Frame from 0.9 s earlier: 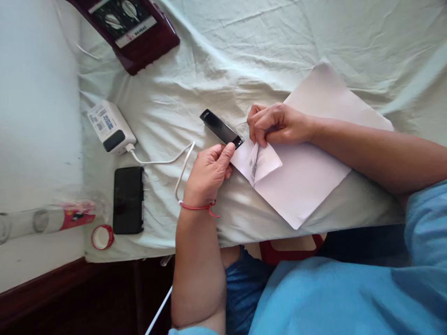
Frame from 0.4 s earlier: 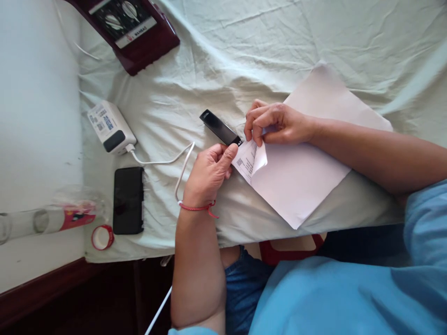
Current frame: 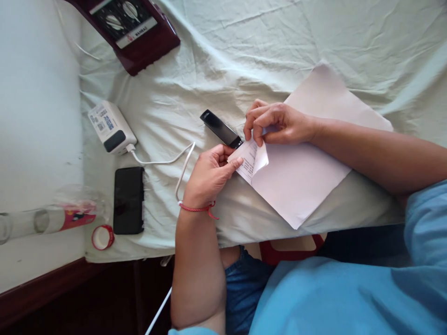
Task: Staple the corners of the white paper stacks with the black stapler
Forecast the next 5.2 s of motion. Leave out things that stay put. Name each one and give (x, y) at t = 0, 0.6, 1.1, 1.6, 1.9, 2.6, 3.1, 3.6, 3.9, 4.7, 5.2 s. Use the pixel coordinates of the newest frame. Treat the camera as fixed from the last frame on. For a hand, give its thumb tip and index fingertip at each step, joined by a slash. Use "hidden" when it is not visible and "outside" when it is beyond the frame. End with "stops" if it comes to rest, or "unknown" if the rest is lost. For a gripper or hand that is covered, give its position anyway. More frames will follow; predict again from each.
white paper stack: (311, 149) (311, 149) (311, 148) (311, 148) (311, 148) (311, 149) (312, 148) (312, 147) (309, 144) (313, 133) (308, 135)
left hand: (254, 160)/(239, 159) (247, 161)/(237, 160) (251, 149)/(238, 161) (250, 150)/(235, 162) (240, 156)/(235, 163) (237, 154)/(233, 159) (234, 154)/(233, 169) (235, 158)/(236, 168) (231, 154)/(234, 164) (228, 150)/(233, 161) (227, 153)/(233, 159)
right hand: (256, 142)/(258, 147) (256, 142)/(253, 139) (253, 142)/(256, 143) (254, 144)/(254, 150) (254, 144)/(258, 147) (246, 145)/(250, 146) (247, 147)/(251, 148) (252, 140)/(251, 140) (258, 136)/(259, 134) (245, 115)/(241, 125) (250, 137)/(243, 148)

